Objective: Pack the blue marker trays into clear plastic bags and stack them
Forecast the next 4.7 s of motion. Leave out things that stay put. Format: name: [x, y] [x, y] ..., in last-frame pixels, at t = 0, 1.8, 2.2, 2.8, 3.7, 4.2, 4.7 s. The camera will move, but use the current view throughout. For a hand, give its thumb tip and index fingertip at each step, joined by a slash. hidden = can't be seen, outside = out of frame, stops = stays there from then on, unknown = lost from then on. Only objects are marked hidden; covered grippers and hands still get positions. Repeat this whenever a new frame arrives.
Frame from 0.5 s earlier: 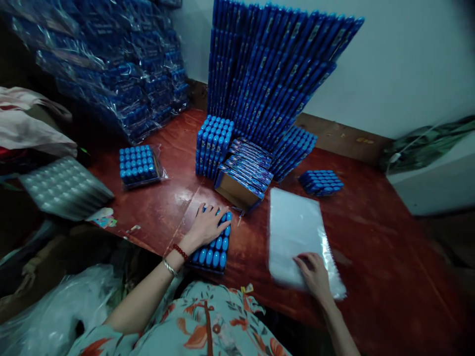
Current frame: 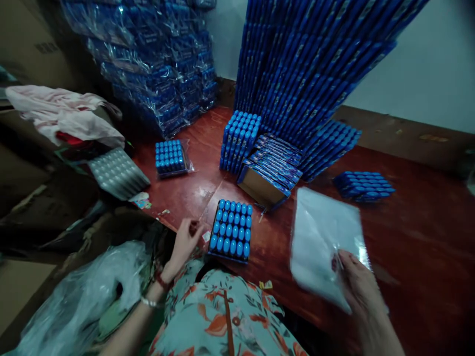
clear plastic bag: hidden [235, 252] [239, 248] [236, 231] [237, 179] [232, 184] [233, 197]
tray of blue markers: [231, 231] [231, 231] [231, 231] [231, 231] [231, 231] [232, 250] [232, 249]
left hand: [202, 222]/[199, 221] [220, 234]/[210, 245] [222, 224]/[217, 231] [211, 221]/[217, 211] [208, 190]/[213, 192] [214, 210]/[218, 216] [216, 221]/[216, 223]

